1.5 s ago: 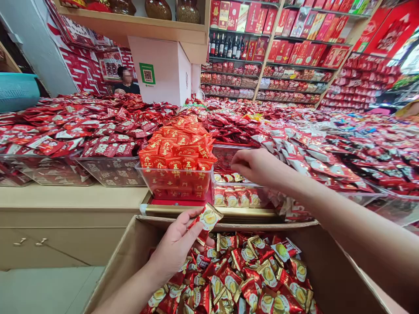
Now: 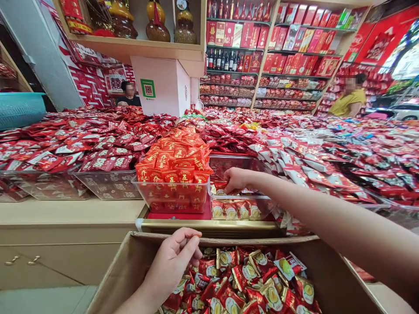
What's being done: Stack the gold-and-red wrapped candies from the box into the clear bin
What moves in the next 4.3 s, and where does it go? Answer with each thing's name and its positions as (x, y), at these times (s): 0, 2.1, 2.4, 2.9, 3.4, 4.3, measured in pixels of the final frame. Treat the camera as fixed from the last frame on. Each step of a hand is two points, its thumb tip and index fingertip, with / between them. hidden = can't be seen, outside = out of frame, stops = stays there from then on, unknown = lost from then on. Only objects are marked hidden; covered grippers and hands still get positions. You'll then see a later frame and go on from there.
red-and-white candy packet with green fruit picture: hidden hidden hidden (214, 266) (220, 280) (221, 258)
right hand: (225, 194)/(225, 186) (224, 192)/(228, 188) (223, 180)/(227, 177) (223, 285)/(218, 264) (227, 301)/(230, 277) (228, 254)/(224, 254)

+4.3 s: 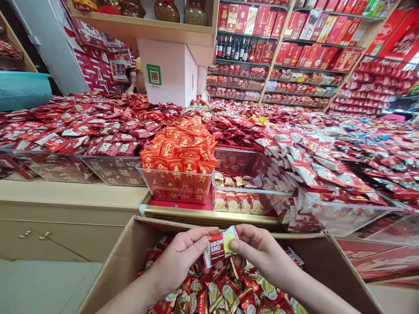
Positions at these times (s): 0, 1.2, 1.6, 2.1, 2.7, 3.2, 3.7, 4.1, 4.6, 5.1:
left hand: (214, 238)/(220, 231) (213, 260)/(219, 255) (212, 270)/(219, 267) unknown
right hand: (229, 243)/(224, 243) (243, 165)/(243, 161) (244, 175)/(243, 170) (241, 180)/(240, 176) (248, 189)/(242, 182) (248, 192)/(241, 179) (247, 189)/(241, 178) (239, 179)/(242, 169) (225, 290)/(219, 282) (231, 278)/(224, 270)

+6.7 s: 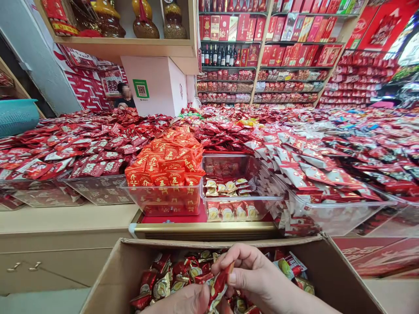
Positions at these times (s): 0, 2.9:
left hand: (210, 285)/outside (206, 275)/(209, 257)
right hand: (228, 278)/(224, 268) (218, 163)/(224, 160)

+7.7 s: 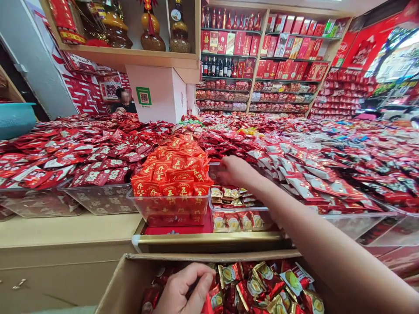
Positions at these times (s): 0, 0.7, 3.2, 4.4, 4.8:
right hand: (221, 179)/(223, 174) (212, 311)/outside (237, 192)/(240, 189) (240, 190)/(241, 182) (223, 292)/(216, 287)

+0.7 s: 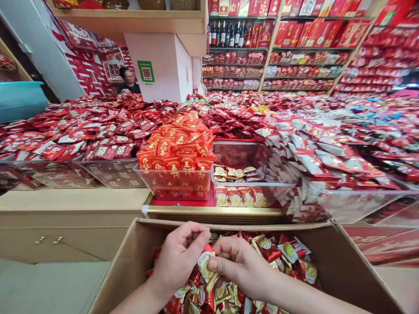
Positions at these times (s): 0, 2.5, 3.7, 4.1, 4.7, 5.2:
right hand: (207, 264)/(213, 268) (239, 171)/(242, 169) (241, 168)/(242, 161) (219, 252)/(213, 248) (218, 280)/(215, 269) (221, 249)/(218, 251)

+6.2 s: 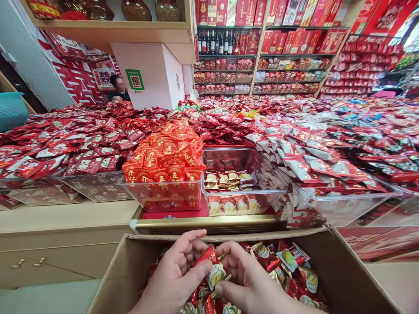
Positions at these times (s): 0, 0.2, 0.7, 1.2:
gold-and-red wrapped candy: (213, 269) (206, 268) (186, 238) (188, 240)
left hand: (209, 260)/(206, 233) (204, 258)/(205, 242) (180, 230)/(175, 217) (183, 234)/(181, 222)
right hand: (213, 289)/(215, 262) (212, 292)/(209, 273) (215, 192)/(213, 193) (216, 197)/(217, 198)

